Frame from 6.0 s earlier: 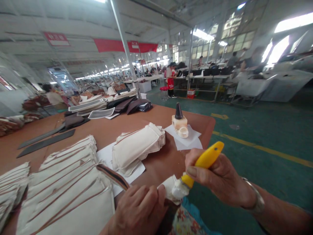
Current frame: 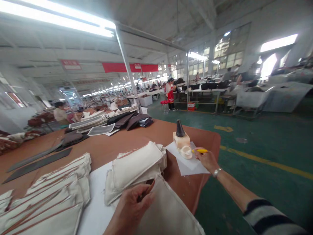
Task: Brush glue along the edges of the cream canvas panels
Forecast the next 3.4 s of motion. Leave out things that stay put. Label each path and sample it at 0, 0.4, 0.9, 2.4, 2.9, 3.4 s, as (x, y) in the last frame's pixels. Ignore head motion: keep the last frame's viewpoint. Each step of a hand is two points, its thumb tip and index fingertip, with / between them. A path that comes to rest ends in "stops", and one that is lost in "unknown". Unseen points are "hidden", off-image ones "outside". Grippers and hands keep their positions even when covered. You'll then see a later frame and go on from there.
yellow-handled glue brush: (197, 151) (203, 183) (195, 203) hidden (184, 201) (163, 208)
cream canvas panel with brown zipper: (153, 204) outside outside outside outside outside
right hand: (194, 149)/(195, 151) (197, 170)/(197, 174) (194, 192)/(193, 199) unknown

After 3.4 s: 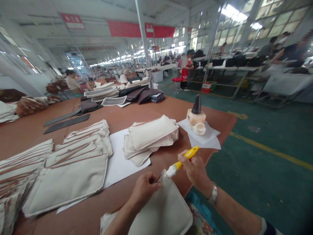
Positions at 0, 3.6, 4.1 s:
yellow-handled glue brush: (181, 163) (236, 135) (207, 127)
cream canvas panel with brown zipper: (152, 133) (157, 132) (161, 133)
left hand: (160, 183)/(157, 185) (163, 120)/(162, 118) (162, 117)/(162, 114)
right hand: (177, 154)/(178, 160) (232, 133)/(227, 134) (205, 127)/(203, 127)

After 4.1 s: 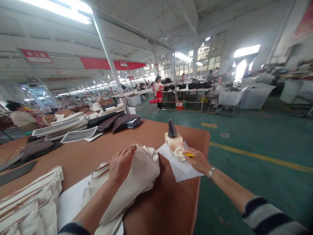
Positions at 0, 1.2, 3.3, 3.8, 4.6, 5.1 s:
yellow-handled glue brush: (186, 155) (218, 172) hidden hidden outside outside
cream canvas panel with brown zipper: (133, 180) (140, 199) outside outside outside hidden
left hand: (134, 154)/(134, 149) (158, 171)/(154, 172) outside unknown
right hand: (184, 155)/(182, 155) (219, 164)/(217, 168) unknown

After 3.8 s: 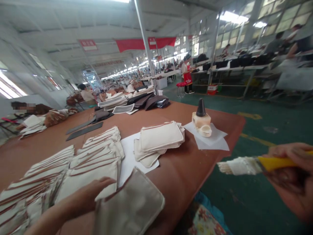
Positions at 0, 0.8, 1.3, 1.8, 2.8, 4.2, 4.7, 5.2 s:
yellow-handled glue brush: hidden (189, 166) (189, 164) (205, 165) (199, 217) hidden (227, 149) (236, 155)
cream canvas panel with brown zipper: (131, 208) (142, 211) (158, 210) (135, 208) (141, 219) hidden hidden (83, 210)
cream canvas panel with brown zipper: (160, 136) (160, 136) (160, 136) (160, 136) (160, 136) (164, 136) (189, 175) (191, 199)
left hand: (103, 199)/(116, 184) (147, 180)/(146, 181) (161, 190)/(159, 190) (163, 200)/(166, 198) (152, 220)/(157, 213) (172, 125)/(170, 125) (191, 156)/(190, 162) (192, 182)/(186, 190)

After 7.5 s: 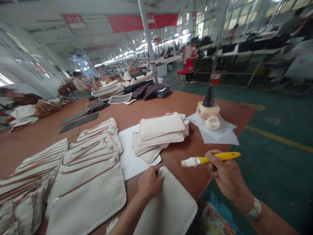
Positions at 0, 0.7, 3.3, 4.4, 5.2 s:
yellow-handled glue brush: (209, 159) (192, 164) (263, 142) (231, 119) (260, 124)
cream canvas panel with brown zipper: (164, 206) (177, 216) (99, 166) hidden hidden
cream canvas panel with brown zipper: (161, 125) (161, 125) (161, 125) (168, 131) (172, 137)
left hand: (164, 174)/(159, 175) (167, 197)/(162, 199) (153, 125)/(152, 120) (170, 124)/(172, 117) (186, 123)/(182, 124)
right hand: (206, 152)/(207, 156) (186, 161)/(187, 168) (260, 136)/(259, 137) (231, 115)/(230, 117) (266, 119)/(268, 130)

